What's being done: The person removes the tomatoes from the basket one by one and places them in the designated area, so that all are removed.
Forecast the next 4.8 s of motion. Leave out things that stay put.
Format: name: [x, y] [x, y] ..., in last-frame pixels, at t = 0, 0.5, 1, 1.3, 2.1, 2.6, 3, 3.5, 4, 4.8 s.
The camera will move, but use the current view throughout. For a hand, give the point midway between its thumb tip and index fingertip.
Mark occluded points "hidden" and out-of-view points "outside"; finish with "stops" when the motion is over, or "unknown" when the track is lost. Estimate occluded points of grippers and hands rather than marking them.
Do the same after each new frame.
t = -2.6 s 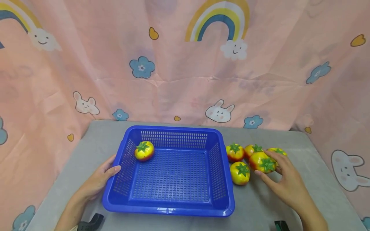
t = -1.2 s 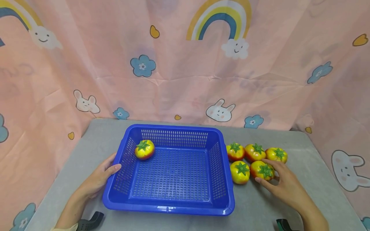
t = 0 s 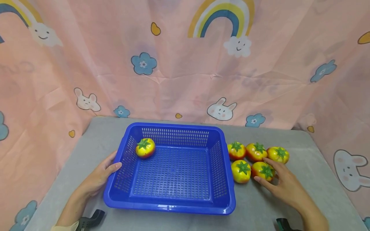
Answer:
right hand: [263, 168] [263, 168] [262, 167] [262, 167] [247, 156] [230, 147] [216, 142] [198, 137] [183, 137] [165, 142]

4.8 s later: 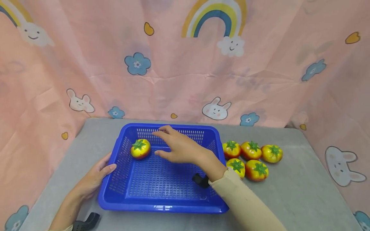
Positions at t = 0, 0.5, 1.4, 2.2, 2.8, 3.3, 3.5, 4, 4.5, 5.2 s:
yellow-red tomato: [140, 148] [140, 148] [140, 148] [140, 151] [140, 152] [141, 152] [142, 152] [142, 151] [147, 150] [156, 150]
right hand: [160, 142] [152, 143] [145, 143] [143, 148] [144, 151] [145, 152] [145, 152] [146, 151] [150, 149] [159, 151]

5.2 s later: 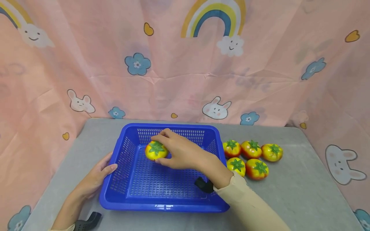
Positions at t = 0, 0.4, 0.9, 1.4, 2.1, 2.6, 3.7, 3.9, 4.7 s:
yellow-red tomato: [156, 150] [165, 150] [177, 156] [193, 157] [219, 157] [240, 157] [264, 158] [268, 157] [276, 161]
right hand: [159, 150] [168, 151] [180, 156] [196, 158] [222, 155] [242, 156] [266, 156] [270, 155] [278, 158]

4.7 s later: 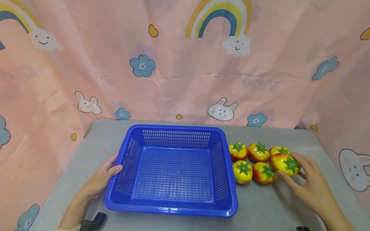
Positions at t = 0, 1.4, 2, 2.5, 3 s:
yellow-red tomato: [285, 165] [290, 172] stops
right hand: [287, 162] [292, 169] [290, 170] [290, 170] [295, 167]

